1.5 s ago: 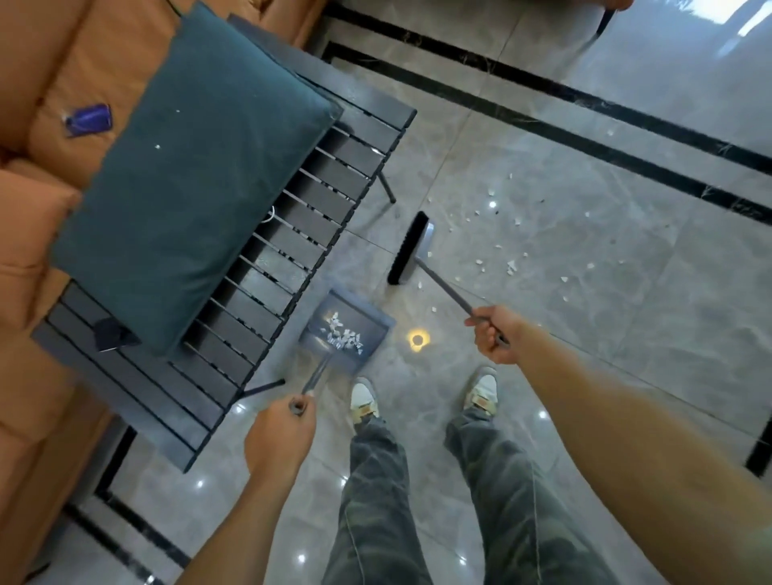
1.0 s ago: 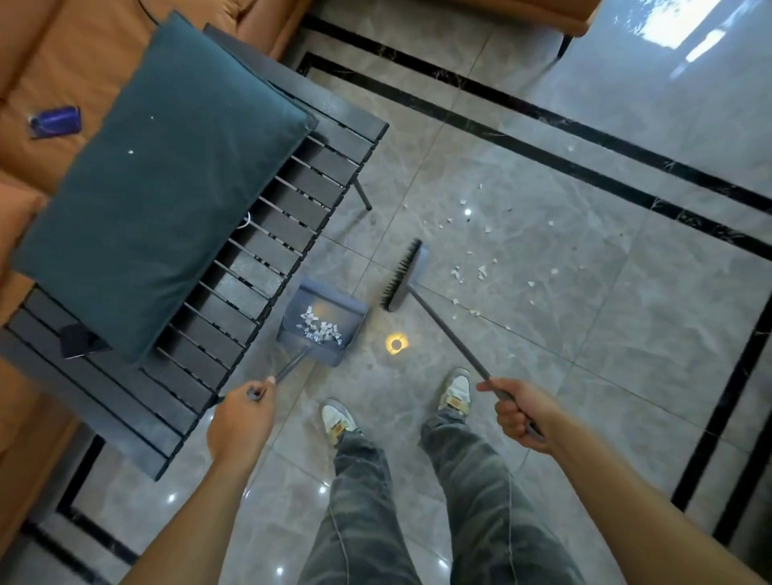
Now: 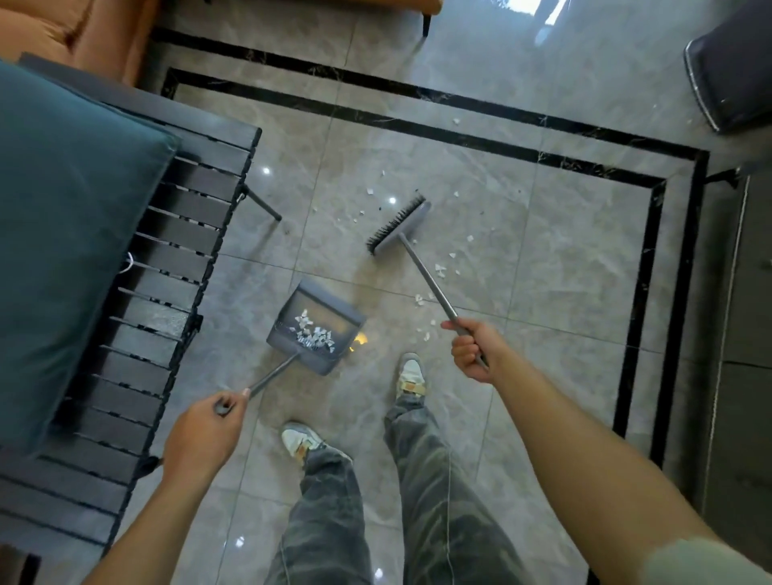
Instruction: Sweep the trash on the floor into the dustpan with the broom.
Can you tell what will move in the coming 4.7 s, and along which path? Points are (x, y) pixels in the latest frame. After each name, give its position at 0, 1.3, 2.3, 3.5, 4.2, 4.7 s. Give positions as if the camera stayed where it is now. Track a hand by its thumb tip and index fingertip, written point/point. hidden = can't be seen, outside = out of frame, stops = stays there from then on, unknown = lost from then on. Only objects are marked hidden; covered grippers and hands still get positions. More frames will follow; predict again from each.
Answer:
gray broom with black bristles: (411, 251) (484, 313) (454, 386) (362, 396) (365, 363) (560, 352)
gray long-handled dustpan: (315, 327) (356, 335) (312, 412) (324, 387) (339, 377) (434, 337)
pile of white paper scraps: (312, 333) (352, 339) (307, 416) (319, 385) (333, 378) (430, 340)
left hand: (246, 390)/(242, 423) (289, 371)/(276, 400) (255, 423)/(222, 445) (300, 364)/(278, 387) (309, 353)/(290, 372) (374, 336)/(349, 357)
right hand: (455, 326)/(446, 331) (544, 395)/(537, 394) (533, 483)/(528, 471) (374, 514)/(366, 518) (384, 483)/(373, 488) (553, 460)/(546, 456)

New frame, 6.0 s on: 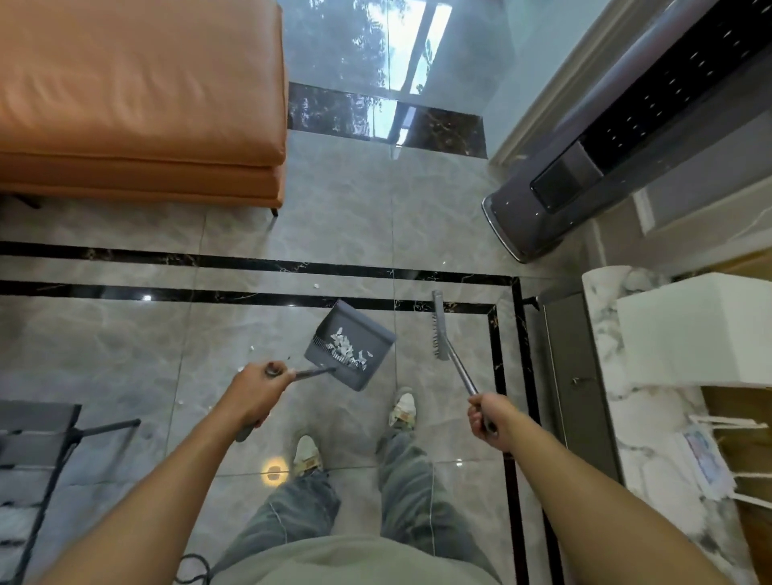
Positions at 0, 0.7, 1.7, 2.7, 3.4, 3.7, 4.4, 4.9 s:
gray broom with black bristles: (449, 345) (468, 240) (359, 261) (289, 411) (240, 415) (204, 427) (206, 438) (233, 459)
gray long-handled dustpan: (350, 345) (392, 226) (299, 286) (235, 525) outside (239, 582) (257, 572) (277, 579)
pile of white paper scraps: (346, 350) (391, 228) (300, 290) (238, 529) outside (245, 584) (261, 576) outside
left hand: (292, 370)/(284, 390) (354, 265)/(352, 279) (293, 352)/(302, 367) outside outside outside outside outside
right hand: (475, 407)/(472, 406) (493, 284)/(484, 287) (409, 274)/(414, 280) (344, 410)/(343, 422) (304, 379)/(309, 378) (274, 371)/(283, 364) (259, 368)/(268, 363) (284, 387)/(284, 385)

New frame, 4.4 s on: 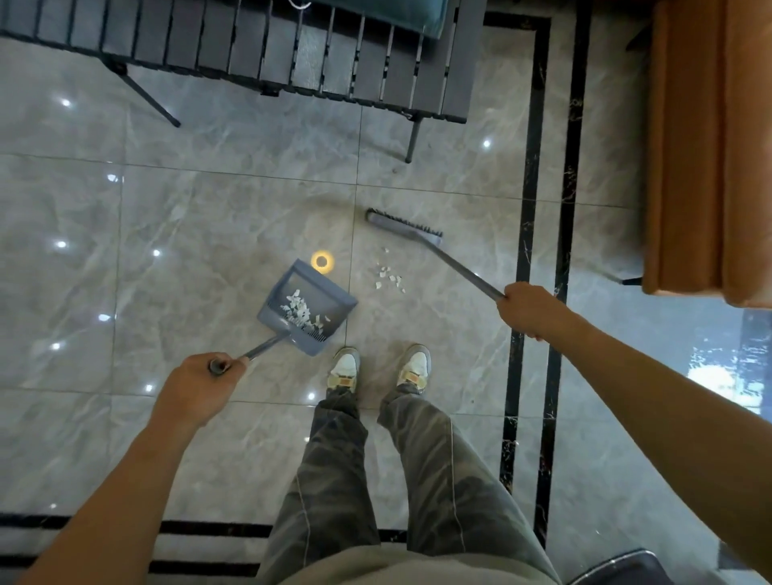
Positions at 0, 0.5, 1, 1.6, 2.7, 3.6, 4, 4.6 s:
gray broom with black bristles: (431, 245) (404, 271) (443, 285) (352, 323) (502, 283) (587, 153) (510, 59) (594, 155)
gray long-handled dustpan: (306, 308) (297, 328) (314, 323) (308, 321) (404, 305) (525, 192) (493, 151) (520, 156)
pile of white paper scraps: (303, 312) (291, 330) (308, 325) (300, 322) (401, 308) (522, 196) (490, 155) (517, 159)
left hand: (243, 356)/(222, 389) (229, 375)/(212, 403) (266, 339)/(250, 354) (287, 332)/(265, 342) (353, 308)/(336, 327) (468, 219)/(464, 245) (443, 200)/(434, 226) (487, 215)/(490, 246)
right hand: (506, 302)/(510, 310) (479, 328)/(478, 325) (504, 365)/(508, 373) (404, 402)/(401, 414) (519, 401)/(517, 408) (638, 239)/(629, 252) (558, 132)/(557, 126) (694, 212)/(708, 225)

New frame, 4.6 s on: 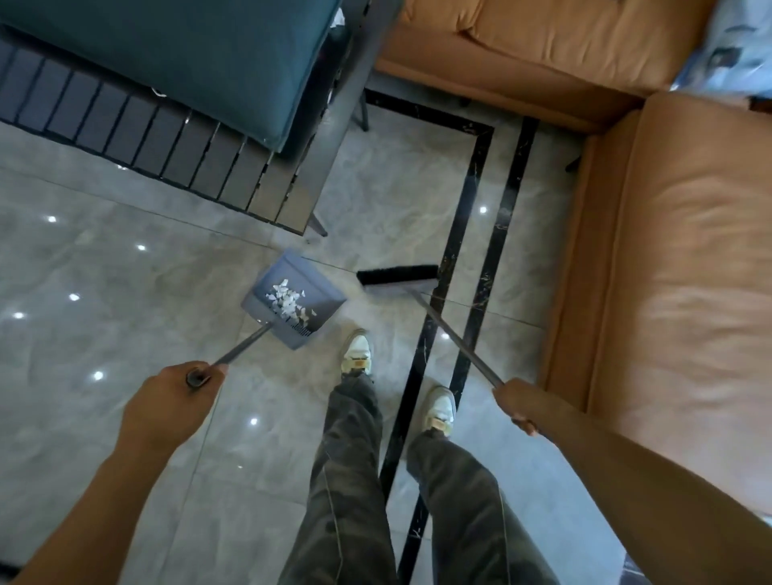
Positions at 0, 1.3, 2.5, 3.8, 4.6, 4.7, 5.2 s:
gray broom with black bristles: (420, 299) (184, 358) (170, 237) (168, 267) (207, 316) (220, 346) (252, 380)
gray long-handled dustpan: (293, 300) (19, 391) (10, 342) (16, 355) (54, 457) (73, 460) (116, 504)
pile of white paper scraps: (288, 303) (17, 394) hidden (14, 359) (50, 460) (69, 463) (111, 510)
left hand: (222, 362)/(203, 402) (4, 416)/outside outside outside outside outside outside
right hand: (501, 388)/(508, 408) (243, 441)/(234, 464) (245, 297)/(253, 309) (243, 318)/(258, 323) (283, 375)/(296, 375) (306, 399)/(320, 406) (347, 436)/(360, 441)

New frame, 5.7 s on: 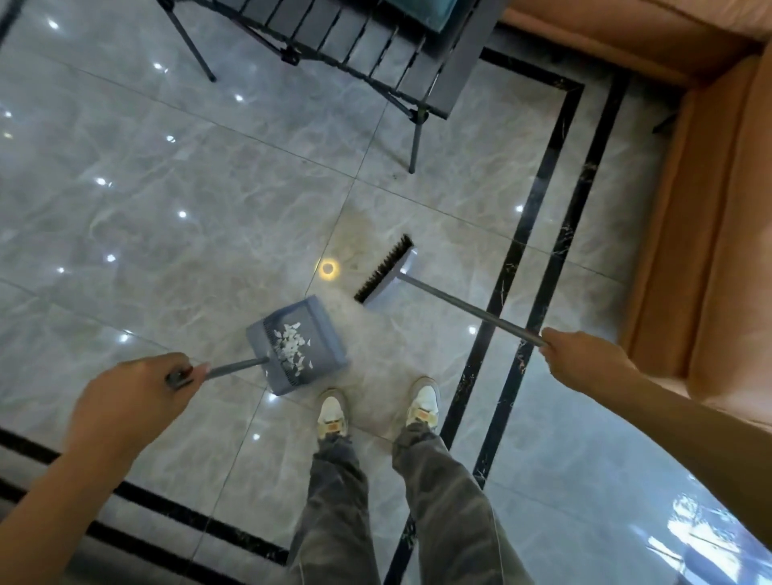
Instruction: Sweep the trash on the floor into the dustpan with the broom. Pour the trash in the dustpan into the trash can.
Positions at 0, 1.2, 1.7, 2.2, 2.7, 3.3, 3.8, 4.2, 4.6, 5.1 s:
gray broom with black bristles: (413, 281) (330, 328) (307, 356) (360, 342) (234, 254) outside outside outside outside outside
gray long-handled dustpan: (297, 345) (275, 348) (277, 360) (267, 388) (159, 392) outside outside outside outside outside
pile of white paper scraps: (291, 347) (266, 352) (273, 361) (260, 397) (159, 402) outside outside outside outside outside
left hand: (200, 372)/(171, 398) (246, 323)/(226, 347) (245, 359)/(230, 373) (211, 399)/(193, 439) (59, 466)/(71, 518) outside outside outside outside outside
right hand: (549, 347)/(551, 351) (384, 432)/(377, 451) (360, 458)/(353, 488) (420, 439)/(431, 469) (395, 340)/(418, 369) (80, 319)/(61, 331) outside outside outside outside

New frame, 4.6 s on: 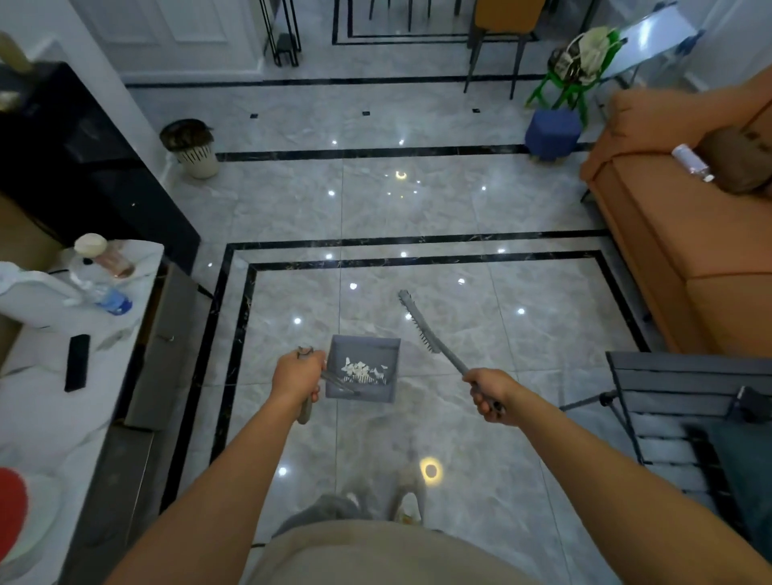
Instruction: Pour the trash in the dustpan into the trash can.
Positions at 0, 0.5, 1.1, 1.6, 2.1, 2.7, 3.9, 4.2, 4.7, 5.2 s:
gray broom with black bristles: (432, 337) (388, 223) (350, 145) (334, 91) (296, 68) (250, 37) outside outside stops
gray long-handled dustpan: (362, 368) (321, 238) (293, 164) (288, 101) (256, 78) (225, 48) outside outside outside (160, 1)
pile of white paper scraps: (362, 372) (321, 240) (294, 167) (290, 102) (258, 79) (229, 48) outside outside outside (161, 2)
left hand: (321, 358)/(322, 367) (293, 249)/(294, 251) (270, 164)/(274, 169) (269, 101)/(274, 105) (240, 80)/(243, 80) (196, 37)/(202, 37) outside outside outside/(170, 0) (202, 1)/(203, 11)
right hand: (468, 382)/(474, 391) (421, 250)/(424, 253) (376, 162)/(381, 162) (359, 104)/(364, 104) (321, 78)/(323, 73) (278, 44)/(280, 43) outside outside outside outside

